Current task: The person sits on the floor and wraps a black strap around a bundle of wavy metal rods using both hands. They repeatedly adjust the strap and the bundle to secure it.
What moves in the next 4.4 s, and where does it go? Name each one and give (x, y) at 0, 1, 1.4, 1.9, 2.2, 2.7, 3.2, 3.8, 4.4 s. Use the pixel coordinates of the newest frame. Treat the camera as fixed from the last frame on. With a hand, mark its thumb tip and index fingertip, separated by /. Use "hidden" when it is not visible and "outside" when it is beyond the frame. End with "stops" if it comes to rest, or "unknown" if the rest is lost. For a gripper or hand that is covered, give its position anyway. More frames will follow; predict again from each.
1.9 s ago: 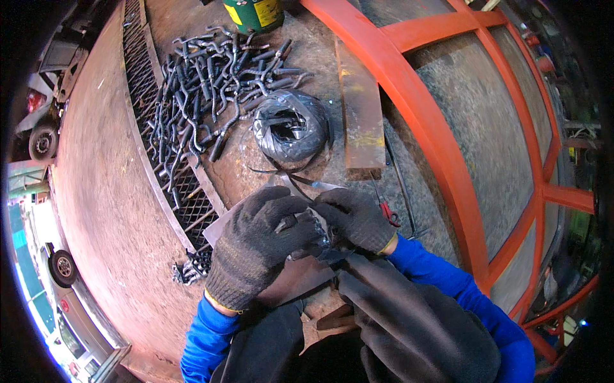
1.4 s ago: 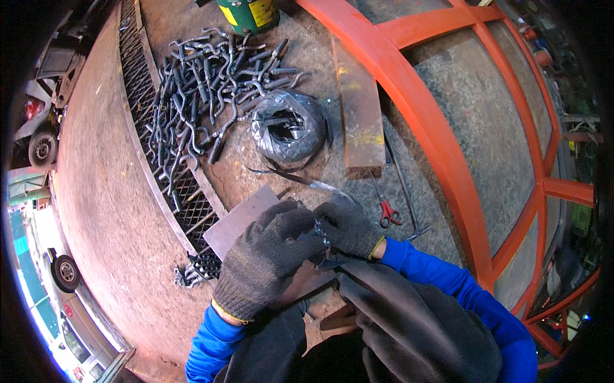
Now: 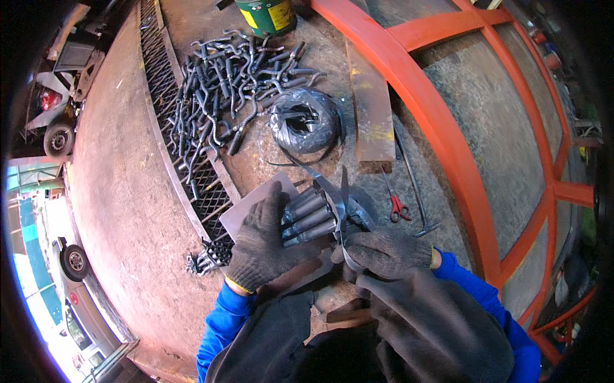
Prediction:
bundle of wavy metal rods: (296, 220) (276, 235) (277, 229) (280, 214) (282, 204) (288, 204) (278, 212) (276, 218) (277, 223)
black plastic strap: (340, 215) (317, 231) (321, 230) (314, 199) (293, 190) (277, 185) (330, 217) (323, 208) (315, 191)
left hand: (315, 249)/(272, 183) (313, 226)/(299, 184) (314, 225)/(304, 187) (320, 207)/(307, 173) (314, 199)/(300, 163) (319, 204)/(300, 165) (316, 208)/(297, 175) (314, 216)/(297, 176) (317, 220)/(296, 177)
right hand: (352, 256)/(337, 259) (343, 282)/(347, 277) (360, 279)/(368, 267) (361, 258)/(363, 247) (296, 151)/(302, 140) (270, 135)/(278, 127) (403, 278)/(395, 267) (373, 221)/(365, 202) (326, 220)/(330, 217)

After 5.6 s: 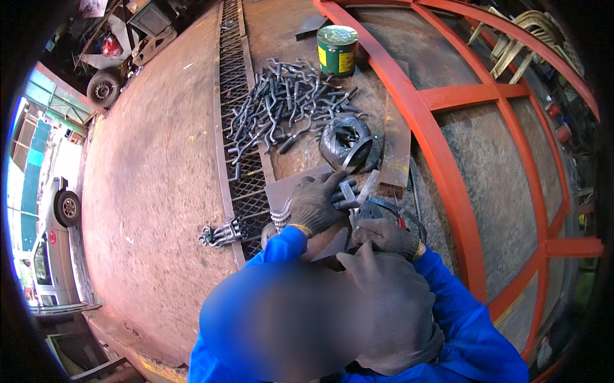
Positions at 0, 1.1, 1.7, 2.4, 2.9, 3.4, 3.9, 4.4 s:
black plastic strap: (351, 199) (342, 182) (361, 198) (351, 196) (349, 193) (354, 198) (348, 199) (347, 193)
right hand: (358, 237)/(353, 235) (346, 198)/(350, 189) (369, 218)/(365, 218) (378, 199)/(372, 196) (351, 250)/(353, 240) (354, 219)/(360, 205) (352, 234)/(356, 220) (354, 236)/(351, 228)

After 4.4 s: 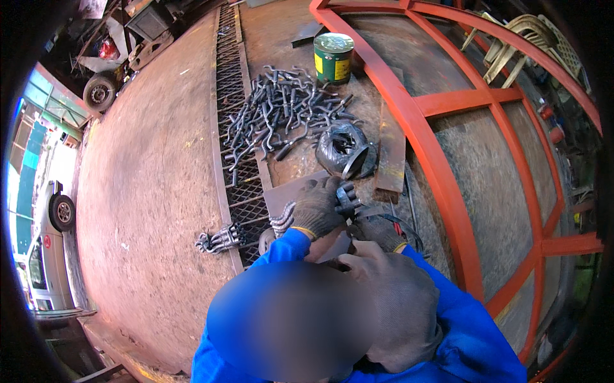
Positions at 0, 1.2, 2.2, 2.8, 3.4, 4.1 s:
bundle of wavy metal rods: (313, 211) (318, 203) (321, 200) (317, 196) (316, 203) (314, 212)
black plastic strap: (343, 199) (349, 198) (345, 223) (349, 232) (349, 213) (373, 199)
left hand: (351, 213)/(335, 182) (355, 205)/(338, 176) (346, 203)/(333, 181) (339, 214)/(322, 179) (343, 212)/(320, 181) (355, 205)/(329, 178)
right hand: (350, 241)/(348, 233) (410, 188)/(397, 175) (347, 222)/(340, 210) (336, 226)/(333, 211) (338, 188)/(329, 192) (347, 197)/(341, 198)

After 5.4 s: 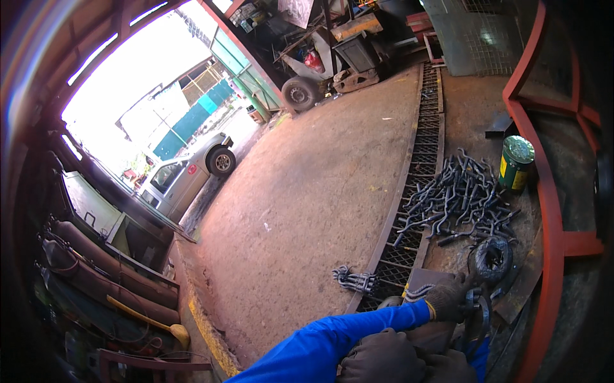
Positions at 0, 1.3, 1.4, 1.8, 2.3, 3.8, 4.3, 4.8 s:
black plastic strap: (484, 311) (491, 308) (489, 308) (489, 307) (485, 310) (476, 314) (480, 316) (468, 329)
left hand: (468, 312)/(471, 273) (468, 314)/(478, 280) (465, 315)/(474, 282) (464, 316)/(474, 281) (468, 304)/(472, 273) (465, 315)/(471, 285) stops
right hand: (468, 301)/(467, 298) (473, 302)/(474, 297) (471, 303)/(472, 297) (473, 303)/(473, 297) (470, 300)/(472, 294) (474, 293)/(474, 287) (473, 296)/(474, 287) (485, 299)/(484, 286)

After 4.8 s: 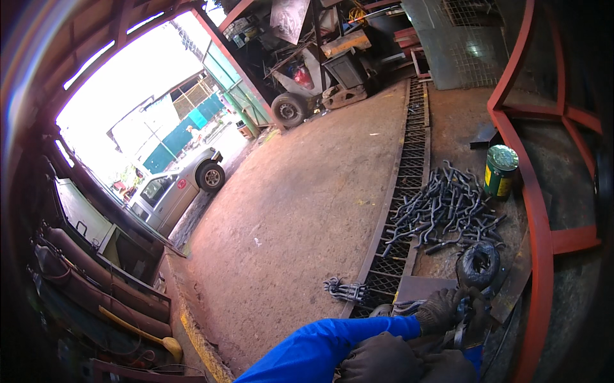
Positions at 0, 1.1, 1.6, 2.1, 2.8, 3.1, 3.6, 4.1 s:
left hand: (459, 315)/(460, 290) (446, 310)/(453, 291) (439, 322)/(444, 296) (442, 324)/(444, 294) (441, 326)/(444, 295) (443, 325)/(445, 293) (440, 320)/(443, 295) (445, 318)/(445, 296)
right hand: (476, 302)/(474, 290) (462, 297)/(461, 291) (462, 297)/(462, 293) (462, 298)/(461, 294) (463, 297)/(462, 292) stops

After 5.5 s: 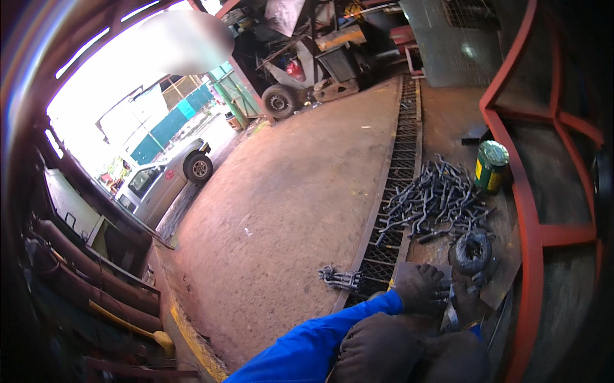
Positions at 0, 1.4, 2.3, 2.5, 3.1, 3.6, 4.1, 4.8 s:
bundle of wavy metal rods: (432, 290) (413, 293) (414, 294) (413, 295) (413, 294) (410, 296) (413, 296) (418, 297)
black plastic strap: (452, 311) (450, 312) (448, 313) (448, 313) (448, 313) (446, 314) (446, 314) (436, 319)
left hand: (435, 300)/(439, 273) (394, 281)/(384, 285) (394, 286)/(388, 286) (393, 286)/(390, 286) (390, 280)/(388, 289) (387, 286)/(380, 287) (405, 278)/(399, 256) (435, 300)/(442, 272)
right hand: (459, 280)/(456, 274) (456, 279)/(453, 276) (453, 283)/(452, 279) (453, 283)/(452, 279) (455, 280)/(454, 278) (453, 281)/(451, 278) (452, 281)/(450, 278) (444, 285)/(450, 271)

